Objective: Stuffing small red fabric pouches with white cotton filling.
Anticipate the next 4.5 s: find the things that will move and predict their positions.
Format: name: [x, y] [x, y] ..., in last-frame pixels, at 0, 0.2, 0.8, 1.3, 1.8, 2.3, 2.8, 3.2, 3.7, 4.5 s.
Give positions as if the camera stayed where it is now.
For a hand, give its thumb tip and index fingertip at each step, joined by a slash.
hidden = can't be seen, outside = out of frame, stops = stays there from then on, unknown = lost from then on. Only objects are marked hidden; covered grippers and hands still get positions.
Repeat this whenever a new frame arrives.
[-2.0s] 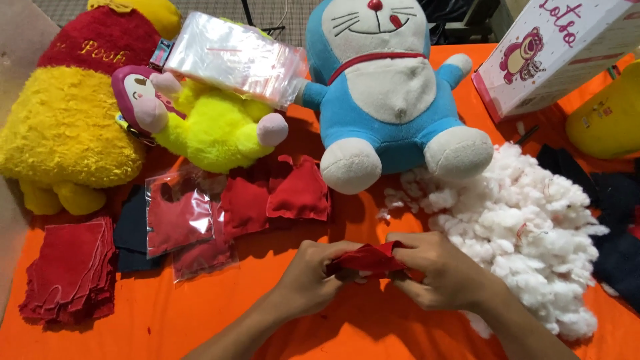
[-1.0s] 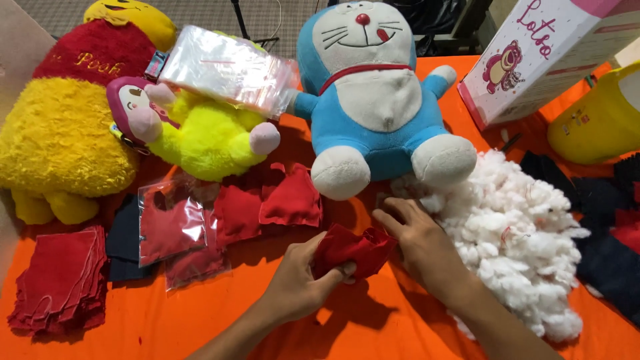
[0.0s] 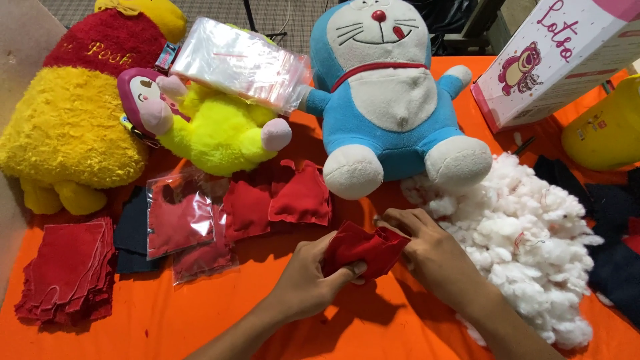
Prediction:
small white cotton tuft: hidden hidden hidden hidden [398, 216] [417, 209] [416, 207] [406, 226] [412, 216] [398, 233]
left hand: [365, 268]/[366, 248] [365, 268]/[365, 245] [363, 267]/[364, 251] [363, 264]/[365, 249] [362, 263]/[362, 251] [362, 263]/[361, 253] [362, 264]/[362, 252] [362, 264]/[363, 251] [360, 263]/[360, 252] [364, 268]/[360, 263]
right hand: [393, 249]/[382, 225] [395, 247]/[384, 223] [395, 233]/[392, 216] [396, 243]/[387, 220] [409, 228]/[404, 216] [421, 211]/[414, 209] [430, 206]/[423, 207] [421, 233]/[426, 235] [414, 213]/[409, 208] [397, 241]/[406, 221]

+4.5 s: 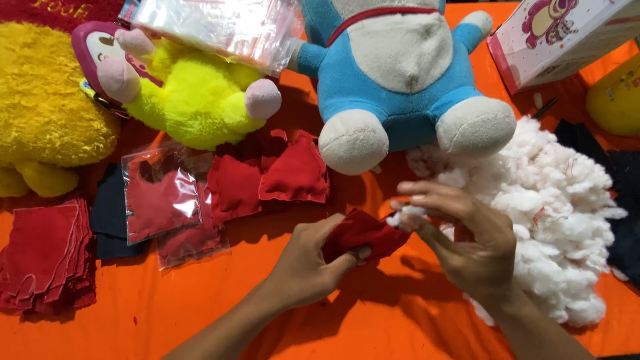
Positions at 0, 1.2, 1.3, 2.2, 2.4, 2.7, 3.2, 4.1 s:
red fabric pouch: [366, 235] [366, 242] [365, 241] [368, 246] [371, 248] [365, 242] [367, 244] [370, 251]
left hand: [365, 251]/[361, 245] [367, 257]/[378, 243] [372, 257]/[379, 242] [367, 257]/[379, 240] [364, 256]/[380, 238] [364, 253]/[375, 238] [366, 258]/[376, 244] [367, 258]/[381, 237]
right hand: [404, 222]/[415, 201] [379, 264]/[381, 246] [384, 258]/[389, 243] [378, 277]/[368, 246] [382, 271]/[370, 250] [375, 269]/[388, 246] [379, 264]/[376, 249] [392, 268]/[385, 259]

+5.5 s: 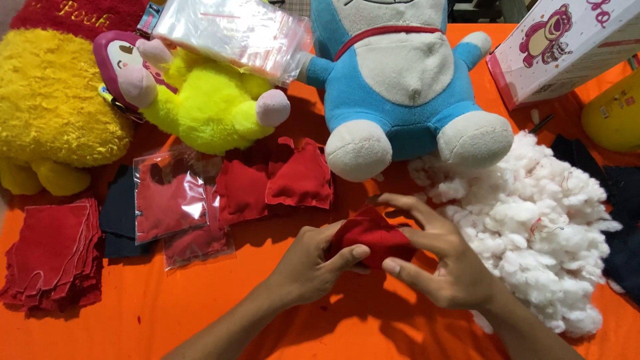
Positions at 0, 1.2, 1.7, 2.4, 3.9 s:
red fabric pouch: [371, 238] [378, 253] [379, 255] [378, 255] [370, 237]
left hand: [367, 249]/[372, 244] [368, 252]/[361, 263] [371, 253]/[369, 264] [370, 256]/[371, 263] [365, 240]/[368, 237]
right hand: [386, 263]/[371, 244] [436, 225]/[421, 222] [437, 209]/[410, 187] [392, 192]/[390, 198] [392, 260]/[388, 234]

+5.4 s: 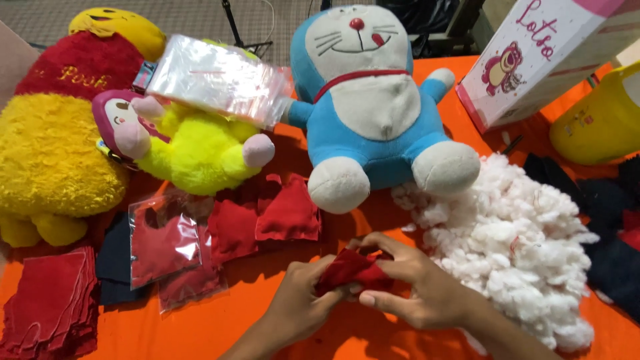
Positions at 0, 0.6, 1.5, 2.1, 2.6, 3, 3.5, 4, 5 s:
left hand: [359, 283]/[351, 281] [357, 288]/[364, 284] [367, 293]/[368, 289] [360, 292]/[358, 292] [365, 296]/[367, 291] [364, 290]/[361, 281] [364, 291]/[361, 277] stops
right hand: [362, 296]/[348, 283] [362, 299]/[350, 292] [375, 289]/[381, 295] [367, 301]/[376, 299] [373, 297]/[378, 293] [395, 266]/[373, 236] [417, 241]/[392, 219] [414, 235]/[390, 217] [383, 269]/[382, 264]

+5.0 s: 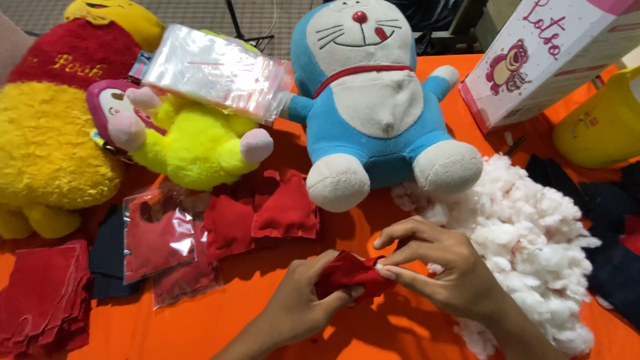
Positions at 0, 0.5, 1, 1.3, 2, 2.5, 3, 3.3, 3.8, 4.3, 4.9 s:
red fabric pouch: [352, 276] [354, 272] [357, 273] [358, 267] [353, 269] [349, 265] [352, 263] [350, 261] [352, 265] [354, 270] [355, 274]
left hand: [361, 286]/[361, 272] [360, 286]/[361, 283] [361, 290]/[360, 287] [359, 285]/[358, 279] [352, 286]/[358, 272] [355, 284]/[358, 267] [354, 281]/[355, 267] [355, 280]/[355, 273] [355, 277]/[352, 276] [353, 273]/[351, 275] [355, 278]/[351, 282]
right hand: [384, 269]/[383, 265] [371, 294]/[359, 283] [366, 299]/[360, 280] [368, 290]/[371, 271] [362, 291]/[369, 270] [362, 288]/[363, 270] [361, 288]/[363, 268] [366, 286]/[363, 272] [365, 288]/[363, 275] [366, 293]/[365, 285] [363, 300]/[377, 296]

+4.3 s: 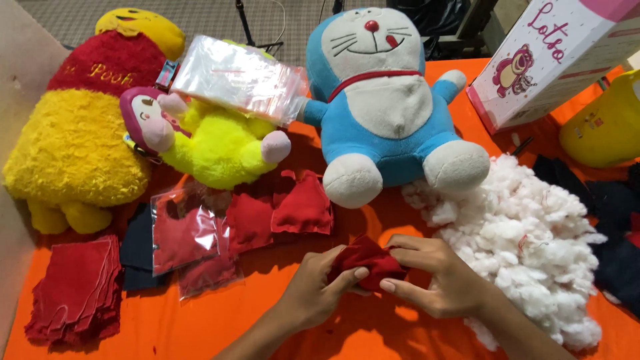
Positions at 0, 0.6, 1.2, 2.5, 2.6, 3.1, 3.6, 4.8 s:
right hand: [381, 283]/[379, 276] [377, 290]/[391, 287] [378, 289]/[383, 289] [379, 278]/[386, 267] [380, 281]/[393, 269] [384, 279]/[389, 268] [423, 247]/[406, 242] [442, 235]/[418, 214]

